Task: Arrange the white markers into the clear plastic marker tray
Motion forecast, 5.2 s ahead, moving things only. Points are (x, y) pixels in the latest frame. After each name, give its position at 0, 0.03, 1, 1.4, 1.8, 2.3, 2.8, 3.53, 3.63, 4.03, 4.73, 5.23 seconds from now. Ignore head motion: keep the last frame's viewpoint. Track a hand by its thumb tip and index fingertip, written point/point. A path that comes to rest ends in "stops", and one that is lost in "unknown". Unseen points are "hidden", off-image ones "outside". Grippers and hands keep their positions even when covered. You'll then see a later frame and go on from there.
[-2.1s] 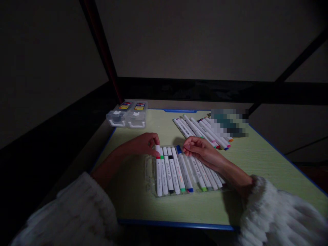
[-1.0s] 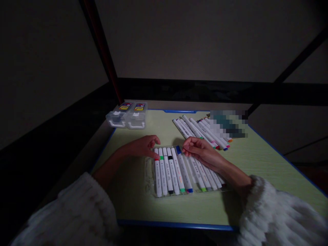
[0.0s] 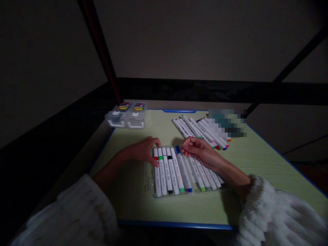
left hand: (159, 167)/(160, 150) (159, 167)/(160, 150) (159, 166)/(160, 150) (159, 166)/(159, 150) (157, 167)/(159, 150) (158, 170)/(160, 151) (157, 169)/(160, 151) (159, 147)/(159, 151) stops

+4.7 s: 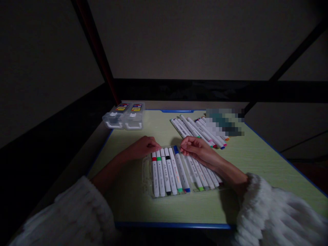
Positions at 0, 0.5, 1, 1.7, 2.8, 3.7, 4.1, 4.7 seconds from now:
white marker with dark end and thin ring: (165, 171) (165, 171) (166, 172) (166, 170) (170, 165) (180, 151) (181, 151) (187, 156)
left hand: (159, 149)/(162, 152) (158, 148)/(161, 151) (159, 148)/(161, 150) (163, 149)/(161, 147) (163, 143)/(160, 141) (163, 140)/(160, 139) (164, 141)/(161, 139) (165, 144)/(166, 141)
right hand: (182, 146)/(183, 147) (182, 146)/(183, 147) (181, 147)/(183, 147) (182, 146)/(183, 147) (181, 146)/(183, 147) (182, 147)/(184, 149) (181, 150)/(185, 152) (181, 153)/(187, 154)

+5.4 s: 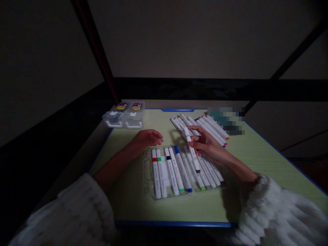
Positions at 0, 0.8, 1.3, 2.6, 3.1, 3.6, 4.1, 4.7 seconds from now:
white marker with dark end and thin ring: (192, 150) (198, 143) (190, 157) (189, 168) stops
left hand: (162, 141)/(161, 139) (162, 140)/(161, 139) (162, 141)/(160, 140) (162, 141)/(161, 140) (159, 142)/(158, 140) (155, 149)/(156, 149) stops
right hand: (188, 143)/(188, 130) (195, 139)/(195, 125) (187, 152)/(185, 137) (186, 146)/(181, 146) (205, 139)/(204, 141) (202, 145)/(198, 147) stops

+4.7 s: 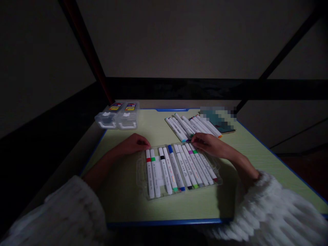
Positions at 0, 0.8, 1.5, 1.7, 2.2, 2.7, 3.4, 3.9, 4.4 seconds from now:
white marker with green band: (202, 163) (202, 164) (204, 163) (204, 163) (194, 164) (181, 168) (167, 177) (166, 178) (156, 161)
left hand: (149, 149)/(150, 150) (149, 149)/(150, 150) (149, 149)/(150, 149) (151, 146)/(150, 146) (161, 144)/(161, 145) (173, 163)/(179, 160) (176, 162)/(175, 152) (173, 161)/(175, 148) (158, 146)/(159, 136)
right hand: (194, 144)/(194, 146) (192, 143)/(196, 144) (192, 140)/(197, 139) (193, 138)/(197, 137) (189, 135)/(194, 139) (184, 140)/(188, 142) (178, 149)/(182, 150) (179, 145)/(180, 148) (185, 135)/(186, 139)

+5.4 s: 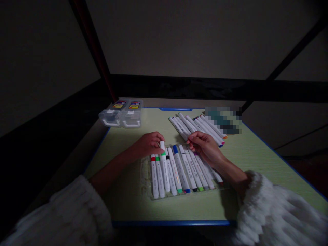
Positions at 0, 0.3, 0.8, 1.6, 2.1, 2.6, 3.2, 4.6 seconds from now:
left hand: (163, 153)/(163, 144) (164, 155)/(163, 147) (164, 154)/(163, 149) (164, 155)/(164, 149) (165, 158)/(165, 147) (166, 166)/(164, 150) (166, 167)/(165, 150) (164, 162)/(166, 148)

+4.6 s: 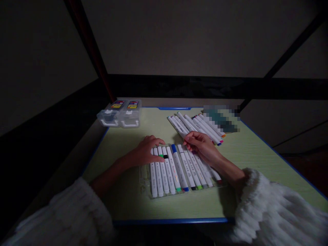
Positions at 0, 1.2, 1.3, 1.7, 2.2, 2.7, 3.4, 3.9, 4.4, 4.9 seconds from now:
left hand: (163, 161)/(165, 148) (163, 162)/(164, 144) (163, 162)/(164, 144) (163, 164)/(162, 149) (163, 164)/(160, 150) (163, 164)/(160, 150) (158, 170)/(160, 147) (157, 168)/(158, 148) (154, 159)/(153, 147) (154, 155)/(152, 146)
right hand: (184, 138)/(187, 141) (184, 138)/(187, 141) (184, 138)/(187, 141) (185, 137)/(188, 140) (197, 129)/(199, 130) (202, 126)/(206, 127) (200, 129)/(203, 130) (196, 132)/(199, 133) stops

